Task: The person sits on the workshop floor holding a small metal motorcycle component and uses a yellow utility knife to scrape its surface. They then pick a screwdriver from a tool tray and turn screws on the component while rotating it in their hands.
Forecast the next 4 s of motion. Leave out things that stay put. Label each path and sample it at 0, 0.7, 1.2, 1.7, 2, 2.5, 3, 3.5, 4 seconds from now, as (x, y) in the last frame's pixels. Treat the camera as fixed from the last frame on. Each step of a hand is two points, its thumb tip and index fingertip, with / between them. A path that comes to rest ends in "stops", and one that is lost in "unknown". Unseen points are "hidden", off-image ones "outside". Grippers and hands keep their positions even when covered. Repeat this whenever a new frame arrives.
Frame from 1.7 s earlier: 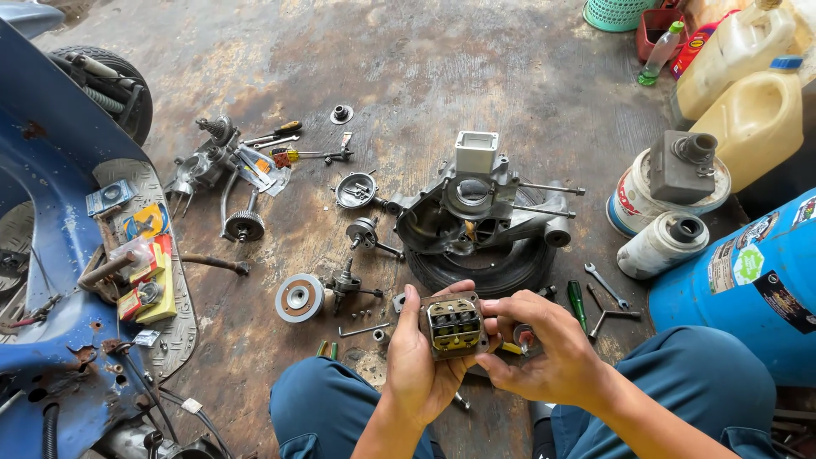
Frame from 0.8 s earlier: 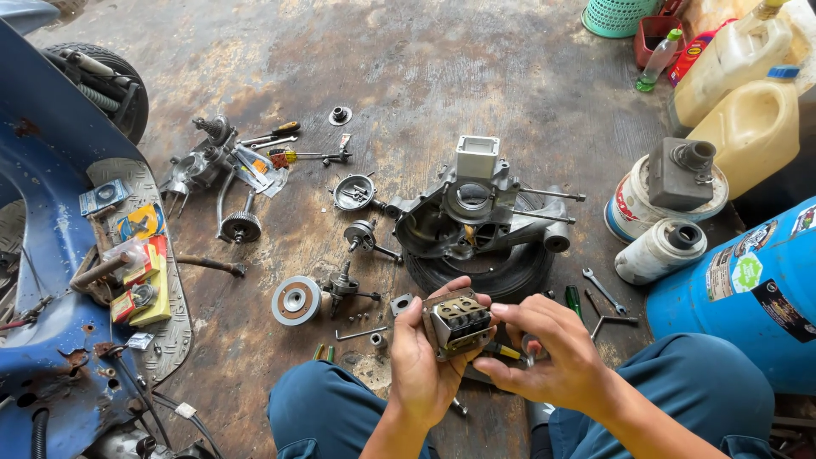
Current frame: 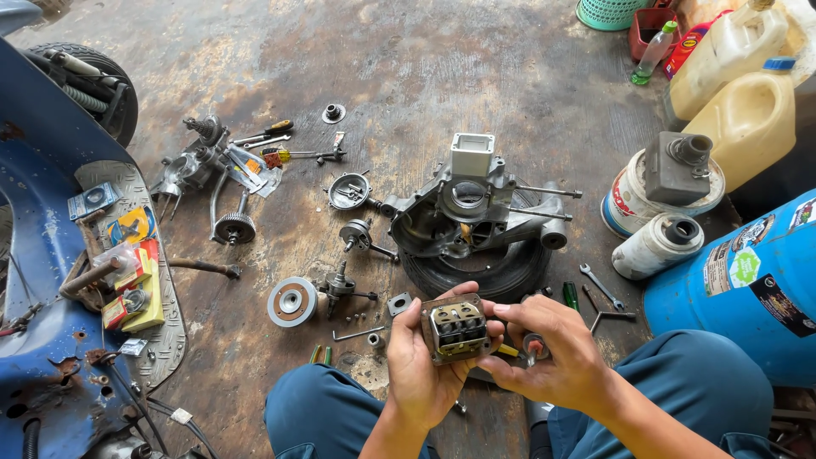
metal reed valve block: (455, 328) (457, 329) (456, 356) stops
red-handled screwdriver: (534, 348) (530, 356) (537, 373) (533, 371) (531, 364) stops
left hand: (416, 300)/(469, 283) (417, 301)/(472, 285) (416, 324)/(475, 312) stops
right hand: (487, 359)/(500, 311) (482, 368)/(488, 327) (489, 382)/(491, 351) (491, 377)/(488, 351) (492, 374)/(489, 344) (493, 374)/(492, 344) (495, 372)/(497, 339) (494, 373)/(496, 340) (495, 373)/(495, 346)

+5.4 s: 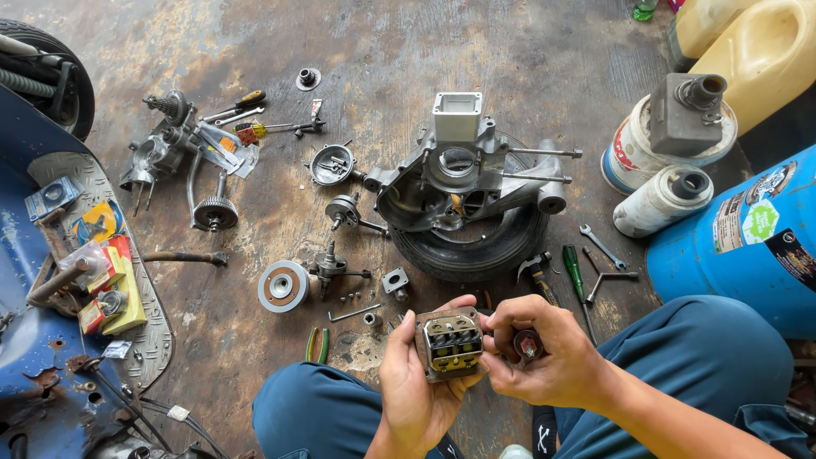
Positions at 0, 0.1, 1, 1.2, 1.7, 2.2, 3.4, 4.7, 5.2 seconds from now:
red-handled screwdriver: (528, 346) (527, 346) (528, 359) (528, 359) (527, 364) (528, 362) (527, 360) (537, 303) (530, 315)
left hand: (407, 312)/(468, 295) (406, 312)/(467, 296) (409, 316)/(467, 296) (408, 315)/(467, 296) (408, 315)/(466, 293) (407, 315)/(467, 294) (402, 317)/(456, 286) (403, 328)/(455, 290) (398, 320)/(457, 299)
right hand: (488, 360)/(495, 322) (488, 361)/(494, 325) (489, 365)/(492, 344) (489, 366)/(492, 342) (487, 366)/(487, 350) (488, 364)/(491, 342) (490, 370)/(488, 338) (534, 329)/(528, 288) (519, 335)/(517, 306)

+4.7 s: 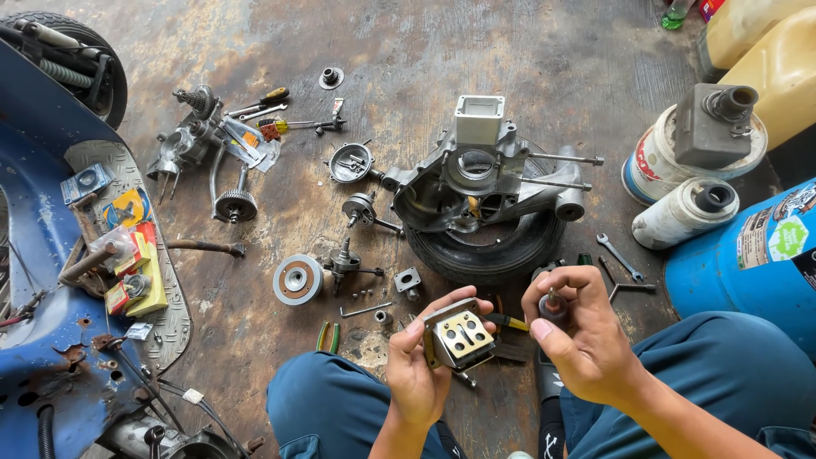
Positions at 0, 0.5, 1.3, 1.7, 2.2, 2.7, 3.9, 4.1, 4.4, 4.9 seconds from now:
metal reed valve block: (460, 335) (463, 347) (457, 360) (460, 341) stops
red-handled screwdriver: (552, 305) (545, 316) (542, 365) (534, 356) (534, 345) (534, 344) (524, 354) stops
left hand: (417, 323)/(469, 288) (412, 315)/(471, 297) (413, 323)/(475, 312) (418, 304)/(477, 294) (422, 306)/(476, 297) stops
right hand: (547, 331)/(543, 290) (532, 336)/(531, 307) (518, 373)/(510, 349) (509, 362)/(498, 338) (515, 356)/(501, 323) (517, 347)/(498, 321) (495, 352)/(488, 330) (494, 353)/(488, 326) (495, 357)/(492, 325) (497, 358)/(495, 325)

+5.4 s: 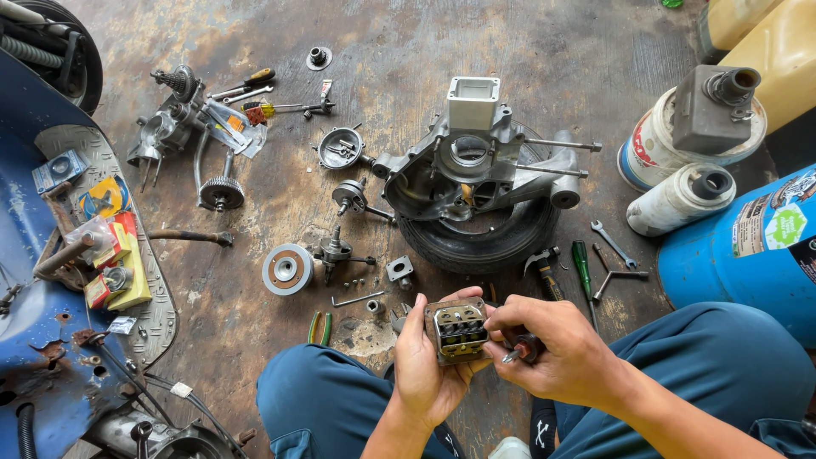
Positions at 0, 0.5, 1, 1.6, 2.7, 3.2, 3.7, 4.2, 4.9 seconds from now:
metal reed valve block: (459, 330) (458, 330) (458, 331) (459, 330) (463, 350) stops
red-handled screwdriver: (524, 349) (524, 348) (524, 347) (524, 347) (529, 371) (527, 368) (519, 368) stops
left hand: (419, 295)/(473, 289) (418, 295)/(474, 288) (419, 295)/(475, 288) (419, 295)/(476, 289) (452, 301)/(500, 319) (454, 299)/(501, 315) stops
right hand: (492, 351)/(490, 327) (493, 351)/(491, 318) (491, 351)/(487, 322) (492, 349)/(490, 325) (479, 393)/(494, 343) (478, 387)/(491, 340) (475, 405)/(483, 336) (476, 401)/(480, 338) (482, 398)/(484, 330)

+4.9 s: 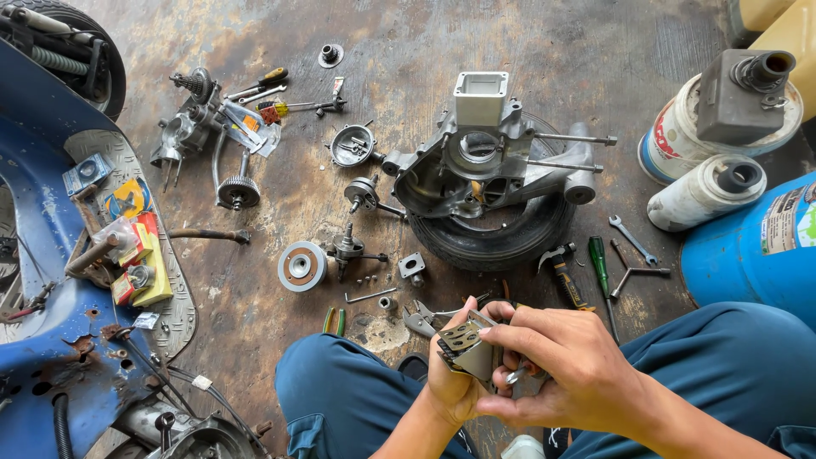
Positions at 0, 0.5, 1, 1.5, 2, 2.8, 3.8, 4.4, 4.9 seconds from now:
metal reed valve block: (468, 348) (466, 318) (464, 313) (464, 318) (466, 319) (471, 333) (476, 351) (481, 359) (481, 364)
red-handled screwdriver: (523, 371) (535, 338) (531, 328) (534, 314) (532, 315) (530, 316) (538, 337) (551, 359) (552, 366)
left hand: (467, 299)/(506, 311) (431, 289)/(479, 274) (420, 292)/(465, 271) (414, 301)/(457, 275) (430, 327)/(439, 287) (441, 357)/(440, 303) (451, 385)/(444, 301) (449, 387)/(449, 299) (453, 393)/(451, 300)
right hand: (487, 401)/(488, 334) (497, 347)/(488, 309) (499, 332)/(491, 302) (501, 319)/(498, 294) (500, 319)/(499, 293) (497, 345)/(488, 318) (505, 378)/(488, 323) (506, 395)/(499, 331) (506, 402)/(501, 335)

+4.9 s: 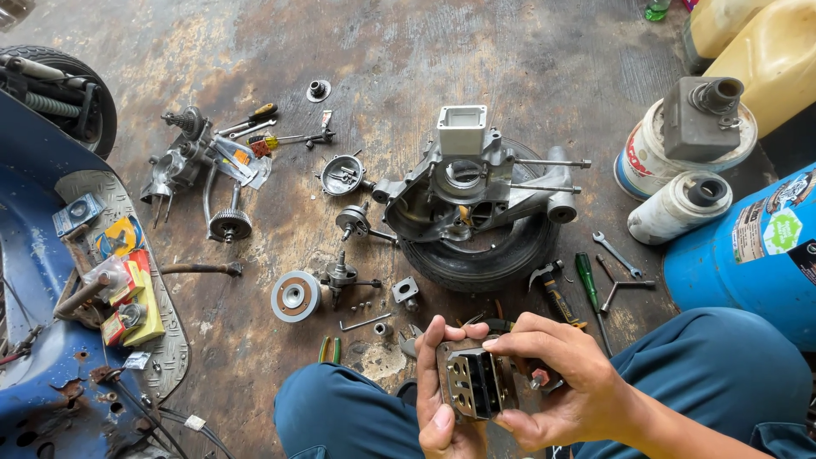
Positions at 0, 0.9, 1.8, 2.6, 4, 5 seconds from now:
metal reed valve block: (474, 380) (490, 373) (488, 375) (486, 378) (489, 368) (491, 355)
red-handled screwdriver: (542, 377) (551, 378) (553, 380) (547, 382) (535, 387) (552, 353)
left hand: (448, 410)/(443, 318) (467, 386)/(467, 311) (467, 393)/(479, 317) (463, 378)/(474, 315) (459, 364)/(475, 315) (439, 347)/(479, 298)
right hand: (501, 416)/(492, 350) (507, 410)/(504, 343) (511, 412)/(507, 346) (508, 415)/(502, 349) (498, 406)/(495, 349) (512, 392)/(510, 324)

